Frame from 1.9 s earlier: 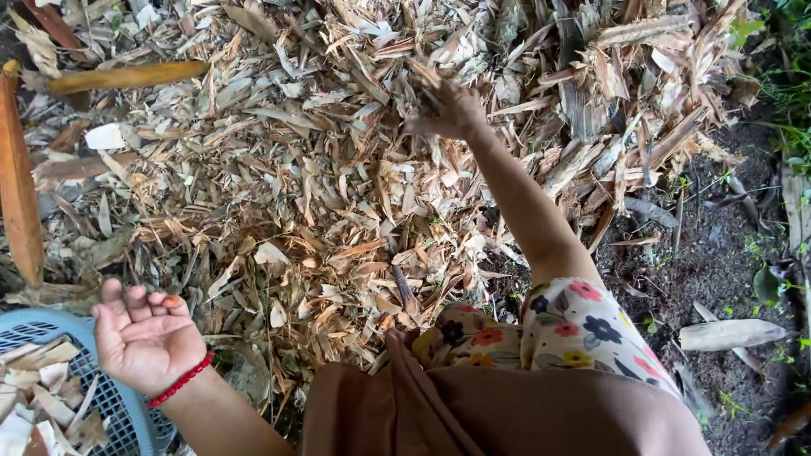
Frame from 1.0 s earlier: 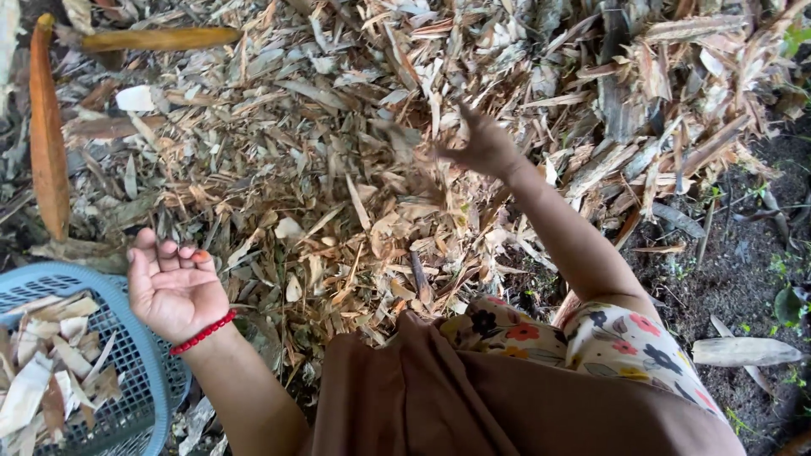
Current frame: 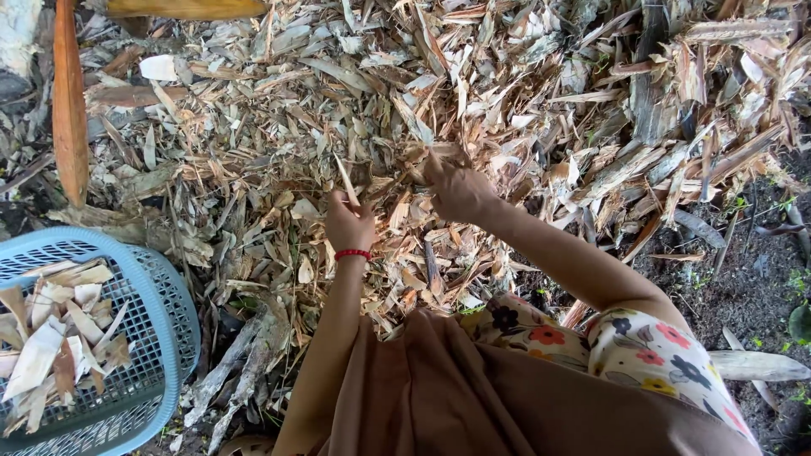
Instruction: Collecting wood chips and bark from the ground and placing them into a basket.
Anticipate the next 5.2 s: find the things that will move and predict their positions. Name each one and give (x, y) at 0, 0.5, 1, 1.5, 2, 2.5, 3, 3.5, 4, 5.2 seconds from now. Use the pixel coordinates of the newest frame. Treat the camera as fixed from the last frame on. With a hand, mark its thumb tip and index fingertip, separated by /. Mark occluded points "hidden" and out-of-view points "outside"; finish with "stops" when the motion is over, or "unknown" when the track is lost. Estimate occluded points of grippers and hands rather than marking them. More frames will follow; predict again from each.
thin pale wood sliver: (346, 181) (377, 169) (351, 162) (370, 179) hidden hidden hidden hidden hidden hidden
dark brown bark strip: (437, 157) (434, 195) (451, 178) (435, 170) hidden hidden hidden hidden hidden hidden
handful of bark scraps: hidden hidden hidden hidden hidden (423, 161) (536, 177) (610, 158) (731, 93) hidden
left hand: (366, 207)/(355, 205) (375, 189)/(360, 165) (373, 193)/(364, 200) (363, 197)/(379, 187) (10, 324)/(18, 296) (256, 192)/(243, 173) (256, 191)/(250, 173) (250, 187)/(245, 173) (241, 185)/(237, 171) (455, 210)/(459, 211)
right hand: (433, 188)/(433, 184) (432, 192)/(438, 192) (442, 170)/(430, 168) (419, 171)/(426, 169) (738, 52)/(799, 45) (446, 167)/(448, 170) (513, 197)/(538, 170) (597, 172)/(601, 162) (701, 100)/(751, 91) (474, 179)/(464, 181)

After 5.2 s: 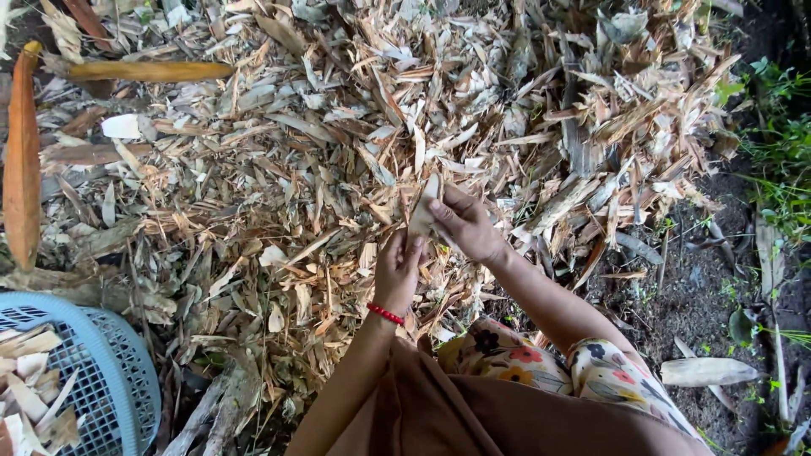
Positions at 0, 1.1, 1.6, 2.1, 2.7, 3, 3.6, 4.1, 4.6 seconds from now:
bunch of pale and tan chips: (426, 206) (440, 221) (735, 100) hidden hidden hidden hidden hidden hidden
narrow brown wood strip: hidden (410, 210) (103, 273) hidden hidden hidden hidden hidden hidden
clump of small wood shavings: hidden hidden hidden hidden hidden hidden hidden (401, 201) (385, 217)
left hand: (419, 239)/(423, 240) (407, 230)/(417, 222) (76, 232)/(127, 215) (107, 260)/(93, 242) (113, 253)/(102, 243) (130, 249)/(123, 247) (147, 245)/(141, 242) (148, 243)/(142, 235) (157, 240)/(153, 236)
right hand: (434, 210)/(425, 211) (444, 206)/(440, 218) (768, 134)/(751, 126) (459, 179)/(462, 168) (421, 196)/(462, 166) (409, 211)/(434, 180) (397, 220)/(425, 184) (392, 225)/(413, 184) (382, 239)/(398, 202)

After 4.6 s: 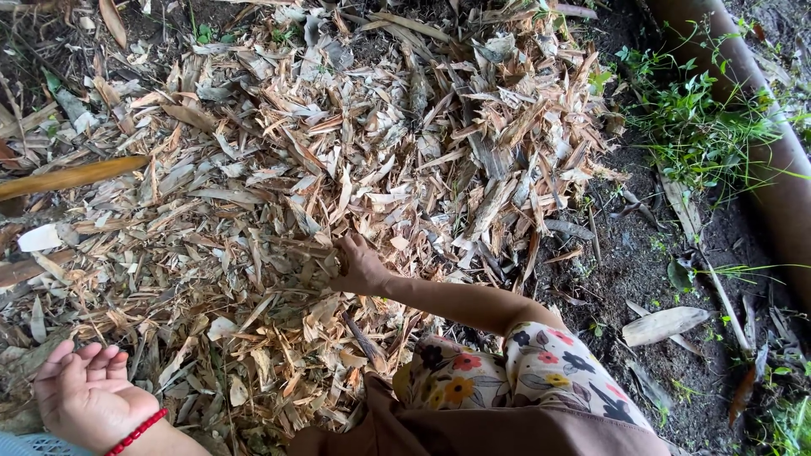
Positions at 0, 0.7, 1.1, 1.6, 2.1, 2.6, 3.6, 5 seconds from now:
clump of small wood shavings: (327, 263) (298, 271) (261, 265) hidden hidden hidden hidden hidden
pointed pale wood chip: hidden hidden hidden hidden (345, 278) (333, 276) (321, 244) (345, 242)
left hand: (76, 359)/(70, 356) (76, 349)/(69, 340) (54, 375)/(40, 371) (107, 343)/(104, 336) (350, 306)/(347, 290) (264, 306)/(256, 299) (326, 286)/(326, 283) (281, 277)/(276, 282)
right hand: (330, 286)/(337, 246) (323, 293)/(324, 247) (334, 250)/(320, 217) (337, 251)/(330, 248) (341, 250)/(342, 254) (353, 260)/(357, 258) (342, 265)/(345, 264) (353, 253)/(352, 261)

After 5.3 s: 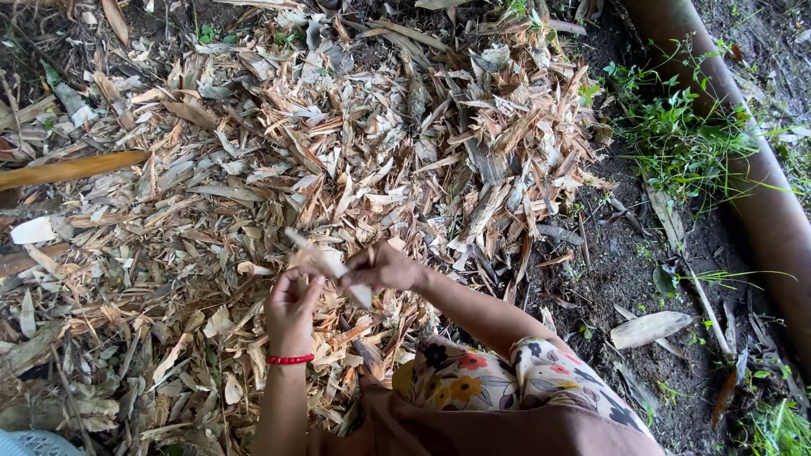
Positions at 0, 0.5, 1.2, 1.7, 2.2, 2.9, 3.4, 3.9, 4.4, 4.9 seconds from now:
pointed pale wood chip: (329, 266) (412, 177) (319, 316) hidden hidden hidden hidden hidden hidden hidden
flat tan wood chip: (299, 269) (282, 301) (299, 326) hidden hidden hidden hidden hidden hidden hidden
wood strip with dark streak: hidden hidden hidden hidden hidden (291, 265) (292, 276) (269, 306) hidden hidden
left hand: (318, 282)/(314, 283) (257, 276)/(278, 256) (281, 293)/(298, 275) outside (217, 323)/(214, 311) (240, 300)/(216, 275) (302, 296)/(305, 286) (283, 298)/(279, 290) outside (277, 300)/(280, 295)
right hand: (349, 281)/(343, 285) (419, 193)/(414, 196) (287, 294)/(276, 286) (309, 299)/(309, 304) (306, 351)/(294, 349) (317, 263)/(316, 241) (329, 292)/(324, 299) (299, 322)/(301, 312) (340, 194)/(324, 185) (351, 217)/(342, 206)

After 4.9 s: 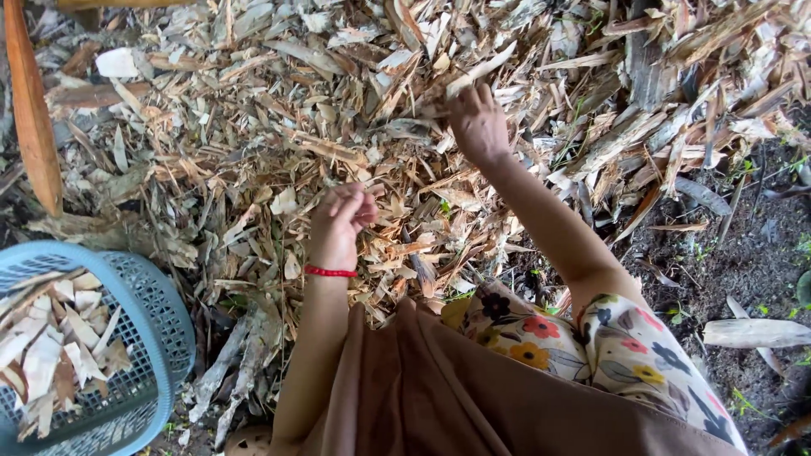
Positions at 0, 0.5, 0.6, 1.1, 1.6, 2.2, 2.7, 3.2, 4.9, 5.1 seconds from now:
small pinkish wood chip: hidden (390, 212) (377, 219) (365, 225) (368, 224) hidden hidden hidden hidden hidden
broad tan wood chip: hidden hidden hidden hidden (431, 102) (373, 198) (34, 263) hidden hidden hidden
short wood sliver: hidden hidden hidden hidden hidden hidden (527, 96) (488, 127) hidden hidden
left hand: (355, 193)/(359, 188) (374, 192)/(382, 187) (364, 193)/(372, 190) (362, 198)/(364, 192) (367, 195)/(368, 193) (370, 193)/(375, 195) outside/(12, 288) (146, 208)/(155, 210) outside outside
right hand: (456, 112)/(450, 95) (430, 140)/(427, 142) (432, 121)/(429, 109) (453, 79)/(453, 52) (450, 95)/(461, 97) (410, 202)/(406, 202) (513, 107)/(525, 109) (487, 131)/(490, 133) (506, 94)/(514, 79) (516, 92)/(524, 81)

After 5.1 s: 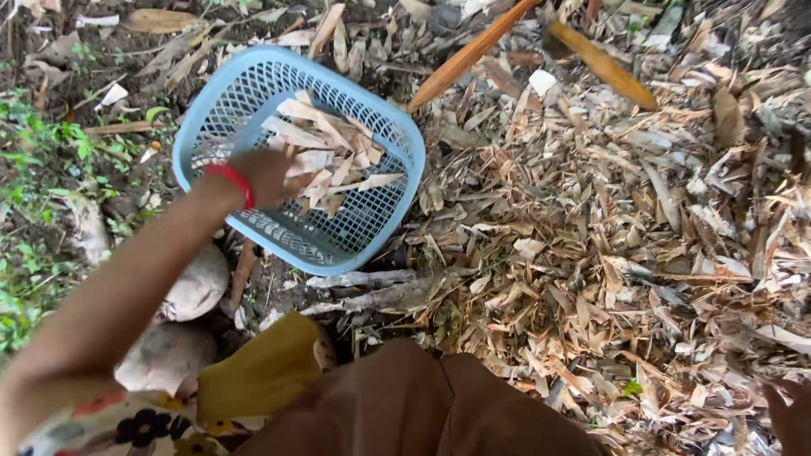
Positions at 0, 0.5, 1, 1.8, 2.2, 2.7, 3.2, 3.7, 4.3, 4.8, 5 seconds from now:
blue plastic basket: (299, 160) (305, 166) (273, 179) (277, 169) stops
long wide pale wood piece: (327, 28) (327, 28) (327, 28) (327, 28) (327, 28) (317, 28) (424, 33) (487, 140) (523, 159) (534, 199) (525, 208)
left hand: (297, 197)/(310, 162) (294, 258)/(303, 255) (260, 291)/(281, 275) (299, 46)/(294, 29) (325, 41)/(286, 9) (318, 46)/(302, 29) (435, 30)/(436, 6) (498, 132)/(506, 113) (534, 167)/(549, 158) (557, 219)/(558, 204) (540, 219)/(546, 214)
right hand: (754, 374)/(770, 375) (617, 256)/(610, 250) (530, 180)/(535, 144) (540, 210)/(575, 146) (540, 214)/(573, 150) (532, 211)/(568, 147) (536, 217)/(577, 154) (538, 185)/(536, 184) (542, 231)/(552, 217) (574, 255)/(573, 248) (569, 265)/(558, 259)

